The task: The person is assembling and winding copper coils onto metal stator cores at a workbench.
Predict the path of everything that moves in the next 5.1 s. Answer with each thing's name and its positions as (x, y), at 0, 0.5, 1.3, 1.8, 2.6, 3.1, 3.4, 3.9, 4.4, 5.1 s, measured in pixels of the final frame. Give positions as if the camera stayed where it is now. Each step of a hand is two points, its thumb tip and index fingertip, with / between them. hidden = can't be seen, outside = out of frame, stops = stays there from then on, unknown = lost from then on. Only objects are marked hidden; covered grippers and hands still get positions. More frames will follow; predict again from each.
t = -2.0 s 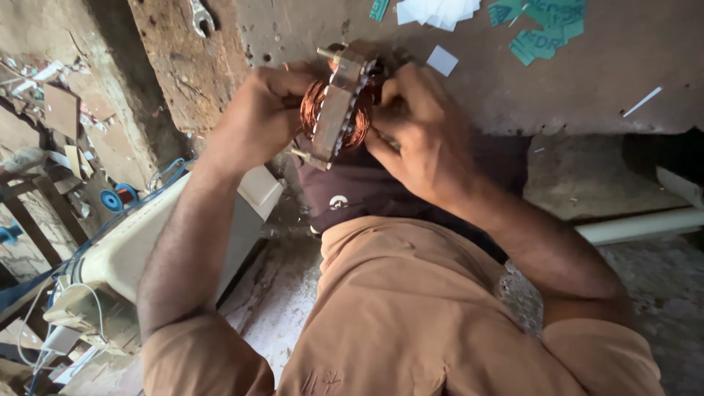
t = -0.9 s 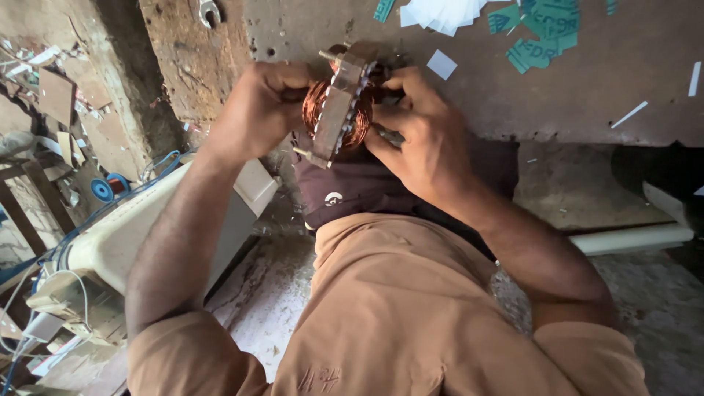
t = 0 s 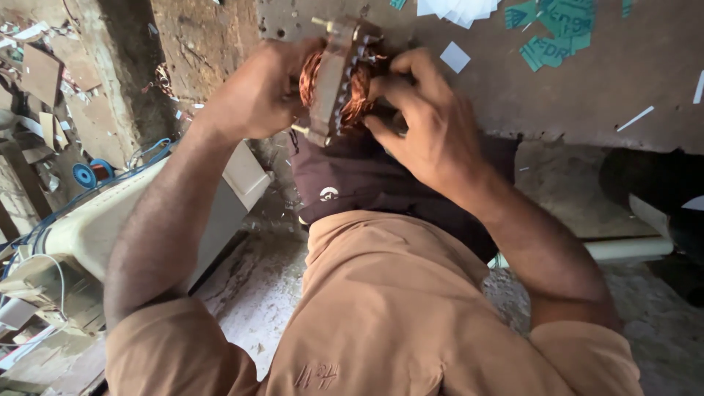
metal stator core with copper coils: (336, 81) (350, 83) (350, 81) (373, 81) (373, 81) (373, 81) (380, 89) (378, 90) stops
small white insulation paper piece: (454, 57) (454, 57) (454, 57) (422, 137) (399, 192) hidden hidden hidden hidden hidden
left hand: (311, 103)/(332, 66) (342, 83)/(344, 66) (318, 78)/(354, 42) (298, 135)/(290, 143) (370, 186)/(374, 189) (318, 45)/(316, 44) (362, 81)/(368, 42) (353, 85)/(377, 56) (330, 85)/(370, 53) (344, 89)/(373, 57)
right hand: (369, 128)/(378, 93) (374, 112)/(382, 98) (425, 107)/(420, 106) (432, 140)/(432, 141) (407, 197)/(412, 185) (395, 121)/(402, 114) (395, 122)/(398, 114) (389, 120)/(393, 119) (399, 123)/(388, 114) (393, 119)/(382, 110)

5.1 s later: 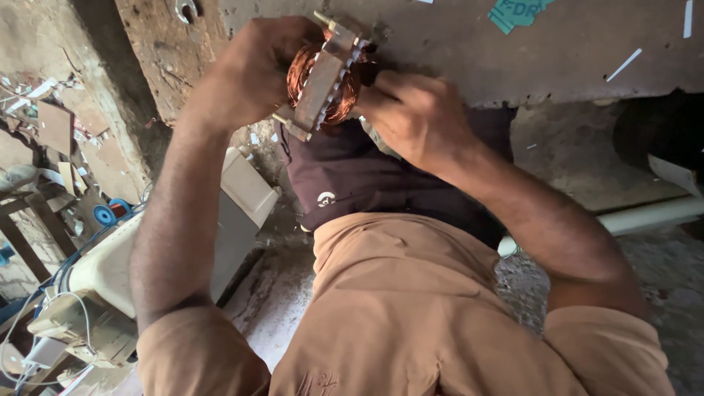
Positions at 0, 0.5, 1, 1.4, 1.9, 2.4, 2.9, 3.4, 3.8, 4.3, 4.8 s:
metal stator core with copper coils: (323, 81) (317, 78) (326, 75) (330, 72) (332, 76) (331, 77) (331, 72) (334, 69) (329, 69) (331, 68) (333, 80)
left hand: (311, 87)/(333, 50) (297, 53)/outside (309, 62)/outside (305, 59)/outside (302, 48)/outside (311, 55)/outside (322, 54)/(320, 1) (324, 52)/(334, 22) (325, 45)/(322, 2) (332, 45)/(336, 24) (308, 77)/outside
right hand: (363, 109)/(348, 102) (355, 89)/(372, 52) (363, 70)/(370, 47) (366, 68)/(367, 44) (368, 70)/(374, 48) (391, 95)/(370, 79) (362, 72)/(368, 40) (368, 65)/(373, 45) (358, 66)/(362, 49) (367, 48)/(365, 34) (372, 105)/outside

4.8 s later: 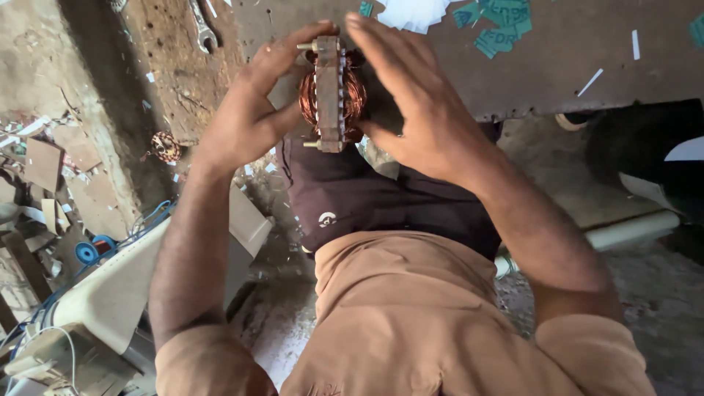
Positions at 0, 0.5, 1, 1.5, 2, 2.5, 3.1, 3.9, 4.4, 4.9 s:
left hand: (306, 100)/(317, 29) (298, 99)/(310, 35) (301, 82)/(316, 81) (321, 84)/(329, 101) (320, 80)/(325, 104) (320, 82)/(325, 103) (321, 91)/(326, 98) (319, 94)/(318, 65) (308, 109)/(320, 71) (312, 108)/(321, 82)
right hand: (363, 121)/(360, 26) (352, 94)/(329, 25) (360, 101)/(367, 86) (361, 115)/(364, 106) (355, 117)/(364, 110) (359, 123)/(357, 119) (370, 136)/(360, 117) (370, 103)/(359, 78) (362, 88)/(359, 74) (363, 88)/(362, 76)

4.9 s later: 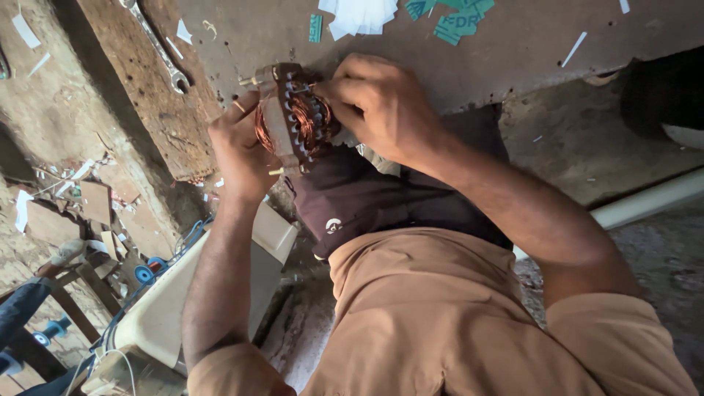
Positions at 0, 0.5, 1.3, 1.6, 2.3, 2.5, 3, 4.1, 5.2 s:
left hand: (284, 126)/(286, 99) (290, 124)/(291, 97) (276, 101)/(281, 100) (275, 92)/(276, 88) (298, 99)/(294, 64) (297, 97)/(290, 59) (296, 94)/(282, 52) (295, 121)/(293, 99) (291, 117)/(291, 90)
right hand: (328, 99)/(323, 87) (331, 99)/(324, 86) (319, 111)/(318, 86) (320, 107)/(326, 79) (323, 106)/(334, 89) (323, 101)/(327, 90) (323, 96)/(321, 88) (325, 122)/(332, 106) (327, 92)/(326, 84)

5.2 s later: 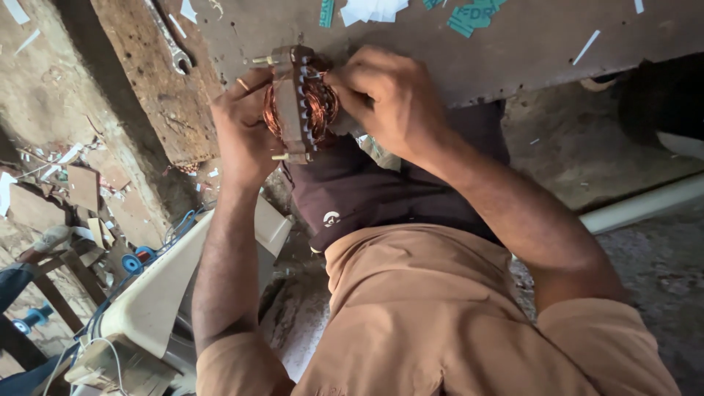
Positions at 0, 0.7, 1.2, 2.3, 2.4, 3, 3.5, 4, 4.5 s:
small white insulation paper piece: hidden hidden hidden hidden hidden (399, 116) (398, 133) (384, 196) (383, 199)
left hand: (295, 108)/(297, 80) (285, 89)/(284, 74) (302, 79)/(288, 35) (301, 86)/(289, 54) (300, 90)/(285, 40) (245, 139)/(236, 135) (377, 181)/(371, 169) (381, 209)/(378, 195) (376, 201)/(373, 192)
right hand: (334, 84)/(334, 75) (324, 107)/(324, 79) (334, 96)/(336, 79) (425, 13)/outside (428, 5)/outside (405, 130)/(397, 105) (406, 135)/(406, 126) (397, 191)/(398, 183) (383, 201)/(383, 185)

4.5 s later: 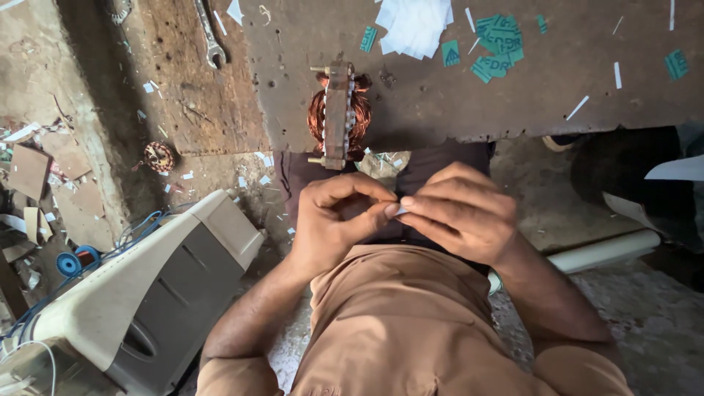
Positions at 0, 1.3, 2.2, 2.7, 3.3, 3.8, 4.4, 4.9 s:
small white insulation paper piece: (400, 209) (366, 93) (359, 88) (359, 91) (351, 95) (349, 90) (348, 87) hidden
left hand: (392, 211)/(390, 202) (338, 88)/(335, 54) (330, 98)/(326, 74) (342, 98)/(328, 71) (334, 100)/(327, 61) (326, 97)/(315, 82) (330, 112)/(306, 75) (327, 148)/(291, 112)
right hand: (399, 211)/(407, 195) (371, 105)/(376, 97) (371, 100)/(372, 97) (368, 114)/(383, 96) (366, 111)/(371, 102) (367, 108)/(379, 101) (357, 99)/(376, 96) (357, 157)/(351, 145)

